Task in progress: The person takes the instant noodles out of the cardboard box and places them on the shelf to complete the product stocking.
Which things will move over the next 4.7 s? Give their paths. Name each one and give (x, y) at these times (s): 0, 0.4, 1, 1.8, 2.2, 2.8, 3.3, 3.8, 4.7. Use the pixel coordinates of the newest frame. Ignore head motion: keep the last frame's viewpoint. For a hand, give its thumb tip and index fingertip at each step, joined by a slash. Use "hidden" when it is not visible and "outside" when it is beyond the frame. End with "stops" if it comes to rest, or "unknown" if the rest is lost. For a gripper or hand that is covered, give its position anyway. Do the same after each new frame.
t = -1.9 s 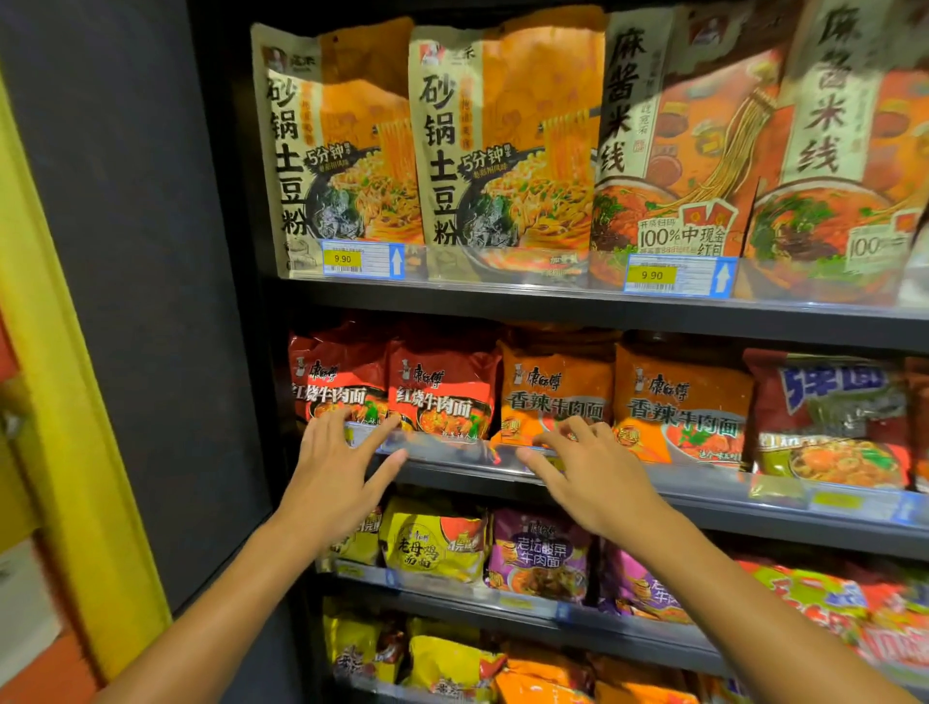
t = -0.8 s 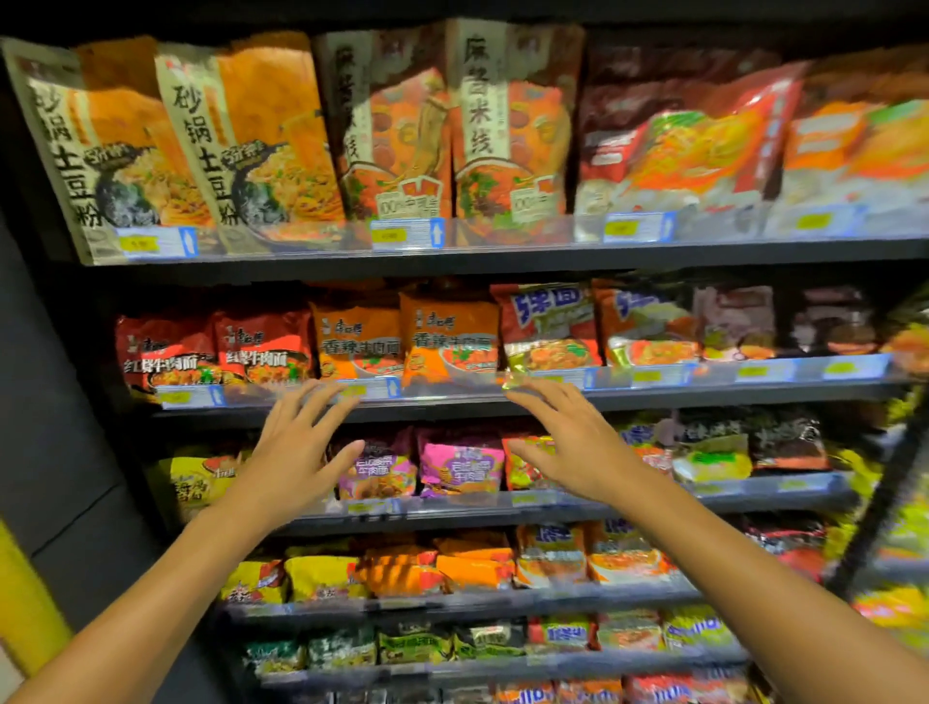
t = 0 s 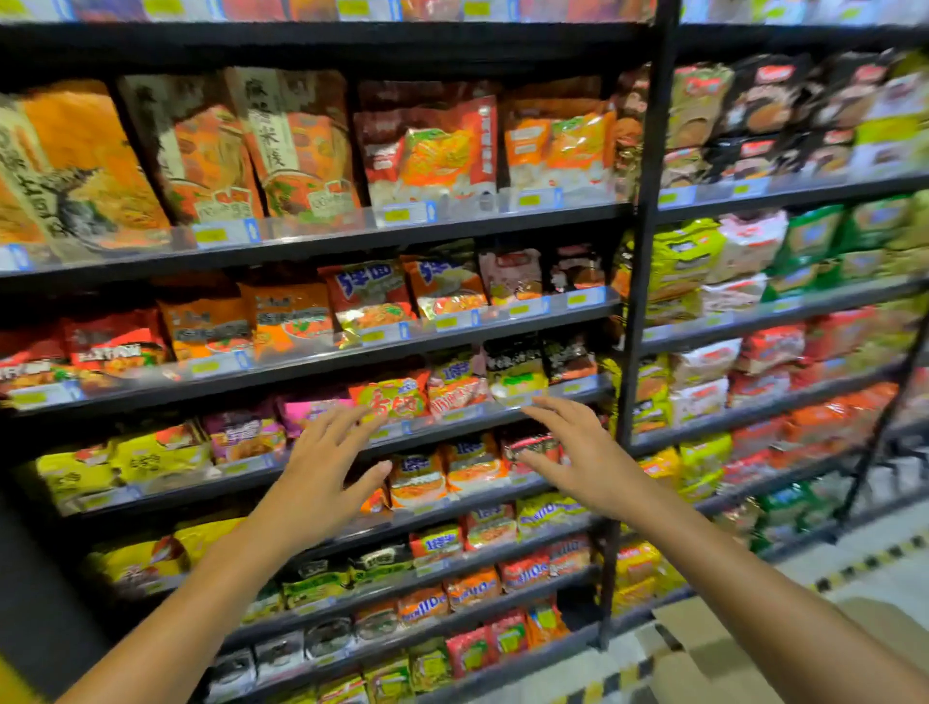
open brown cardboard box: (755, 671) (755, 671) (755, 671) (755, 671) (755, 671) (755, 671) (813, 703) (815, 697) (864, 552)
left hand: (386, 462)/(389, 415) (548, 544)/(544, 490) (838, 608)/(821, 565) (785, 564)/(788, 542) (784, 594)/(782, 574) (731, 655)/(734, 628) (715, 673)/(720, 629) (716, 659)/(727, 636) (750, 533)/(749, 522)
right hand: (522, 452)/(522, 405) (701, 572)/(700, 513) outside (926, 657)/outside outside outside outside outside (917, 664)/outside

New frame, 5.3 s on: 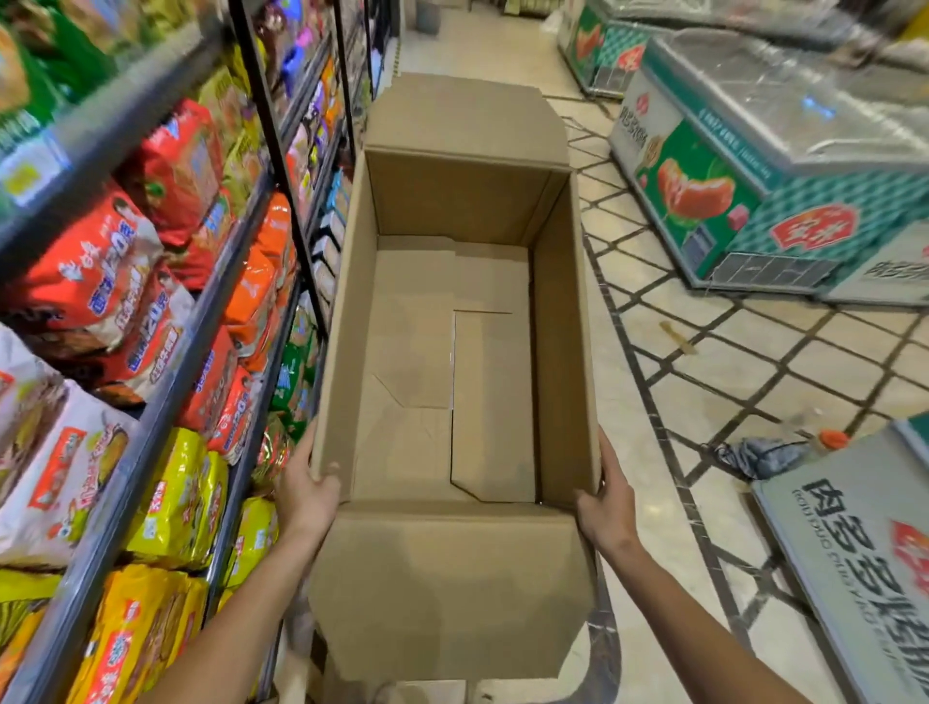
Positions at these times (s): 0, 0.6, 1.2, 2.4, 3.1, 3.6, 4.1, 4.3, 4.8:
open brown cardboard box: (457, 356) (592, 293) (627, 213) (676, 134) (671, 137) (657, 186) (641, 221) (640, 228) (634, 236)
left hand: (335, 469)/(320, 425) (509, 356)/(496, 315) (569, 244)/(557, 217) (646, 132)/(640, 117) (653, 129)/(647, 118) (648, 179)/(639, 170) (631, 216)/(624, 210) (629, 223)/(621, 217) (631, 238)/(619, 234)
right hand: (580, 497)/(593, 422) (723, 409)/(744, 349) (725, 274)/(749, 226) (743, 160)/(754, 136) (727, 152)/(736, 131) (707, 200)/(708, 181) (689, 233)/(687, 217) (685, 236)/(685, 224) (680, 249)/(681, 239)

